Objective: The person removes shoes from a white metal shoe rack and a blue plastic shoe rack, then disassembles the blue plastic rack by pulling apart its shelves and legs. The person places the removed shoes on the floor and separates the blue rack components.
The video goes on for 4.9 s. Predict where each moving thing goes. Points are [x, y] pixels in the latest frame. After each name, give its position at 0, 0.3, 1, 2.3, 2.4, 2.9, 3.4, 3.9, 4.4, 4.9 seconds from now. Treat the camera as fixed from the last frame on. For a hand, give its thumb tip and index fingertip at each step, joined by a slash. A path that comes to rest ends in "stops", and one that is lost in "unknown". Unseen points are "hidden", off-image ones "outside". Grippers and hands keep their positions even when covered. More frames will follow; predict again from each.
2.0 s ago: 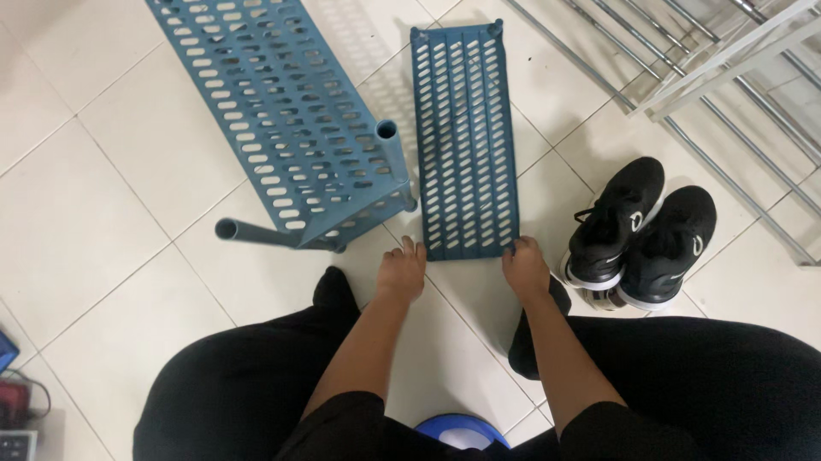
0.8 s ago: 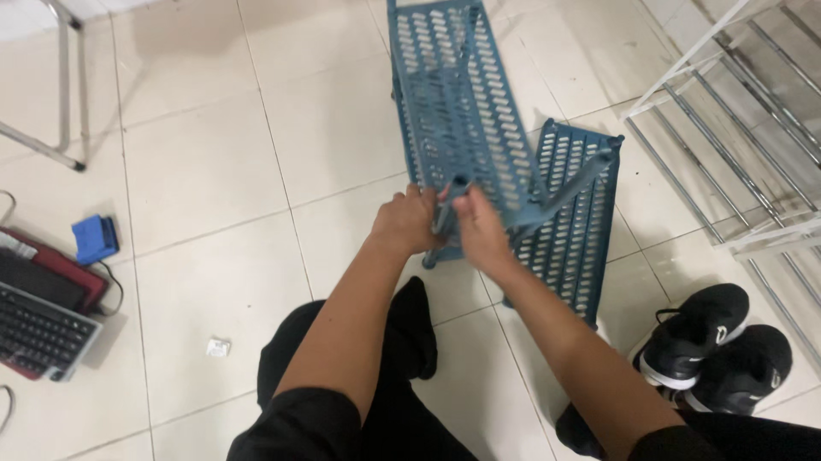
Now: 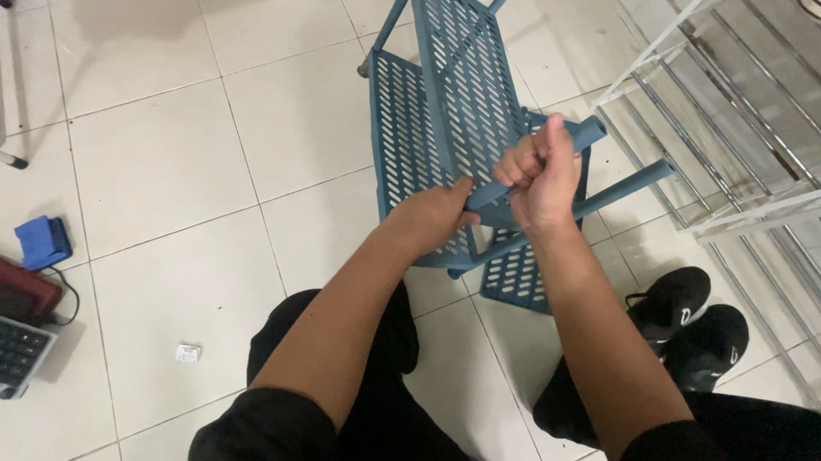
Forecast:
blue plastic shoe rack: [455, 122] [457, 125] [443, 123] [521, 105] [521, 105] [521, 105] [521, 105] [447, 103] [420, 111] [410, 114]
blue plastic leg tube: [536, 164] [587, 172] [575, 216] [579, 274] [584, 269] [567, 254] [582, 268] stops
blue plastic leg tube: [618, 191] [618, 191] [618, 191] [618, 191] [618, 191] [618, 191] [618, 191] [519, 193] [507, 195] [500, 193]
left hand: [476, 220]/[463, 195] [448, 219]/[458, 192] [408, 231]/[401, 210] [468, 276]/[470, 261] [471, 277]/[474, 262] [478, 279]/[481, 265] [484, 271]/[481, 263] [478, 245]/[466, 193] [479, 239]/[473, 201] [473, 238]/[474, 194]
right hand: [564, 116]/[547, 157] [600, 156]/[587, 167] [553, 201]/[574, 181] [571, 277]/[593, 260] [577, 272]/[601, 250] [558, 287]/[564, 254] [538, 253]/[549, 231] [482, 210]/[483, 202] [467, 207]/[471, 209] [470, 213]/[498, 193]

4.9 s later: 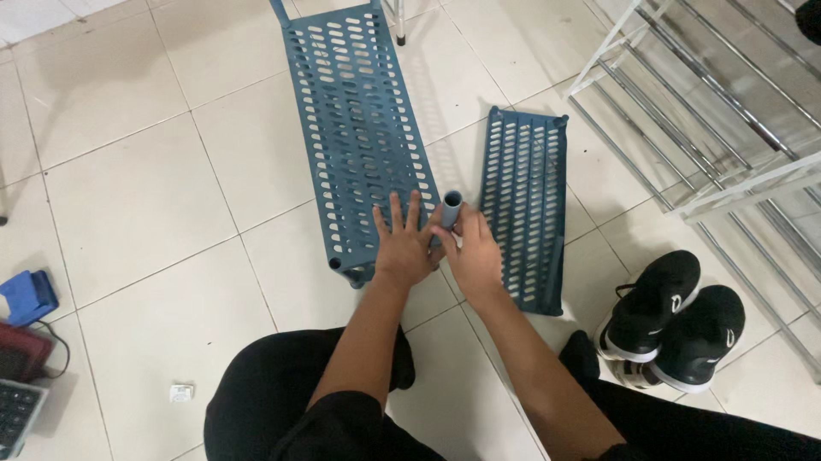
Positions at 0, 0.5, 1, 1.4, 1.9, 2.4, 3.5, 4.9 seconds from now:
blue plastic shoe rack: [359, 138] [359, 142] [363, 143] [346, 130] [346, 130] [346, 130] [342, 132] [399, 169]
blue plastic leg tube: [448, 218] [446, 223] [520, 245] [558, 269] [567, 251] [558, 238] [577, 226] [577, 226]
left hand: [445, 251]/[440, 206] [449, 249]/[439, 207] [450, 254]/[450, 216] [484, 276]/[492, 261] [492, 278]/[494, 268] [501, 270]/[501, 259] [372, 235]/[387, 217] [354, 238]/[366, 217]
right hand: [433, 230]/[459, 207] [445, 231]/[439, 213] [511, 242]/[522, 245] [548, 271]/[561, 271] [542, 270]/[556, 261] [536, 258]/[543, 259] [513, 257]/[521, 257] [529, 212]/[555, 192]

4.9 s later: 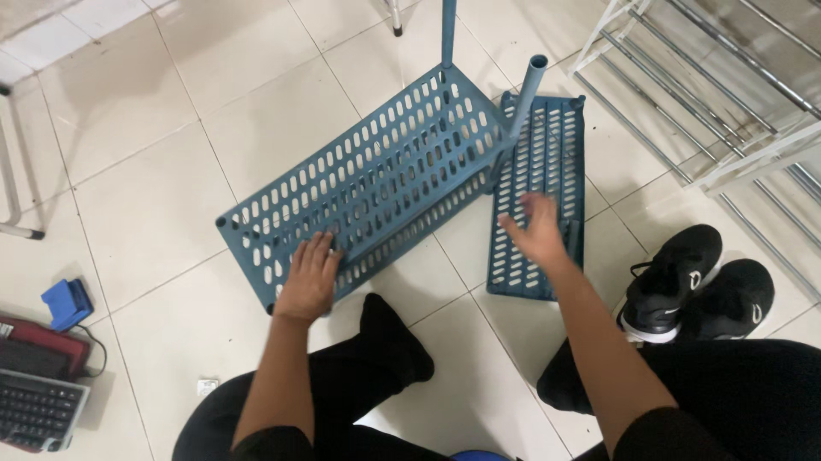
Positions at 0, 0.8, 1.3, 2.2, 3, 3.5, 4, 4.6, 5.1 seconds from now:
blue plastic shoe rack: [366, 192] [327, 231] [317, 241] [322, 235] stops
blue plastic leg tube: [526, 100] [508, 164] [494, 213] [494, 209] [492, 205] [492, 205] [488, 203] stops
left hand: [328, 270]/[336, 247] [438, 242]/[404, 191] [481, 245]/[478, 191] [474, 245]/[473, 191] [475, 245]/[466, 192] [474, 244]/[466, 191] [477, 240]/[464, 191] stops
right hand: [501, 217]/[526, 193] [496, 178]/[504, 172] [471, 213]/[475, 219] [468, 210]/[476, 213] [471, 218]/[486, 205] [470, 219]/[488, 205] [480, 223]/[483, 204] [472, 218]/[479, 202] [479, 221]/[469, 189]

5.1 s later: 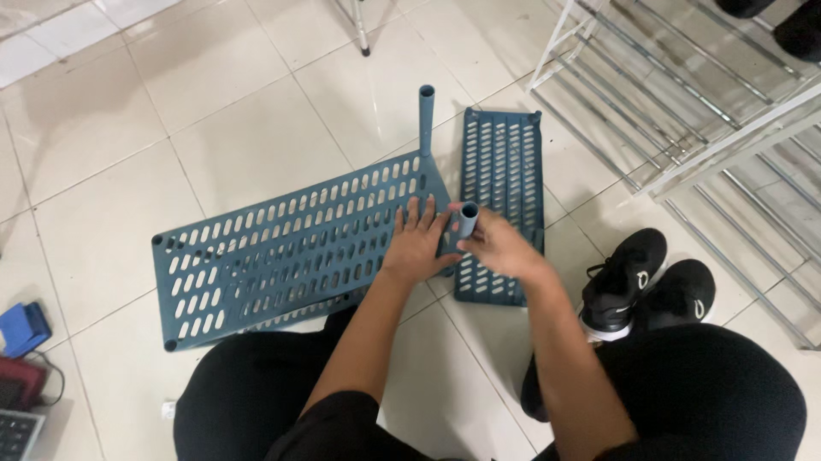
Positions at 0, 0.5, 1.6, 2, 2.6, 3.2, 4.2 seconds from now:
blue plastic shoe rack: [304, 250] [307, 249] [309, 253] [307, 250] [320, 239] stops
blue plastic leg tube: [467, 224] [472, 230] [478, 215] [475, 221] [544, 252] [533, 264] [534, 247]
left hand: [458, 260]/[445, 211] [458, 263]/[448, 213] [460, 261]/[451, 211] [462, 259]/[451, 210] [485, 249]/[491, 238] [486, 295]/[491, 278] [492, 276]/[498, 265]
right hand: [462, 244]/[453, 214] [443, 235]/[448, 239] [463, 232]/[482, 213] [461, 239]/[464, 217] [532, 261]/[530, 221] [510, 291]/[515, 273] [513, 270]/[518, 262]

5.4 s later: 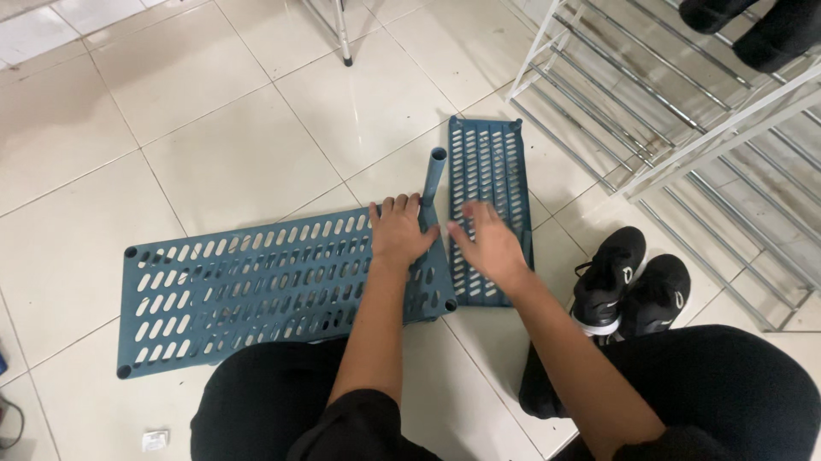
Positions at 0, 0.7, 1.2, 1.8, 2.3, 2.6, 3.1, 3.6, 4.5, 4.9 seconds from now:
blue plastic shoe rack: [285, 288] [277, 300] [276, 298] [279, 297] [286, 280] [286, 280] [286, 280] [286, 280] [286, 280] [304, 245]
blue plastic leg tube: [434, 177] [420, 199] [419, 191] [453, 178] [474, 207] [503, 231] [513, 262] [501, 270] hidden hidden
left hand: [436, 230]/[414, 196] [424, 222]/[418, 200] [426, 212]/[412, 200] [421, 206]/[411, 195] [454, 200]/[447, 165] [498, 225]/[488, 193] [483, 262]/[484, 253] [483, 229]/[483, 222] [480, 221]/[473, 210] [460, 250]/[453, 220]
right hand: [450, 226]/[465, 208] [418, 196]/[416, 176] [412, 188]/[421, 173] [483, 164]/[483, 150] [493, 244]/[502, 224] [521, 269]/[526, 248] [514, 288]/[526, 280] [495, 296]/[509, 294] [483, 253]/[481, 242] [452, 260]/[450, 250]

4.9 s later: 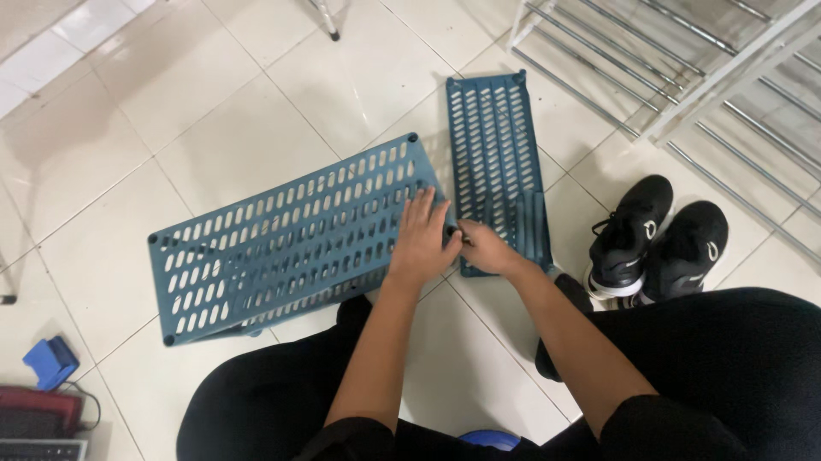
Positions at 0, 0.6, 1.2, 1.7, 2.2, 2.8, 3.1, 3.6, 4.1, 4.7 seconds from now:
blue plastic shoe rack: [301, 239] [290, 217] [301, 209] [299, 202] [314, 210] [312, 232] [312, 229] [327, 196] [297, 168] [290, 161]
left hand: [456, 233]/[446, 202] [430, 203]/[438, 218] [429, 189]/[432, 195] [430, 184]/[423, 182] [450, 221]/[432, 231] [441, 230]/[372, 209] [446, 238]/[381, 207] [432, 257]/[394, 200] [413, 245]/[343, 240] [333, 291]/[270, 266]
right hand: [455, 241]/[453, 231] [435, 219]/[431, 204] [446, 207]/[444, 202] [438, 209]/[444, 207] [469, 206]/[466, 206] [471, 248]/[467, 238] [468, 187]/[471, 178] [471, 202]/[471, 203] [434, 184]/[452, 150] [413, 246]/[412, 209]

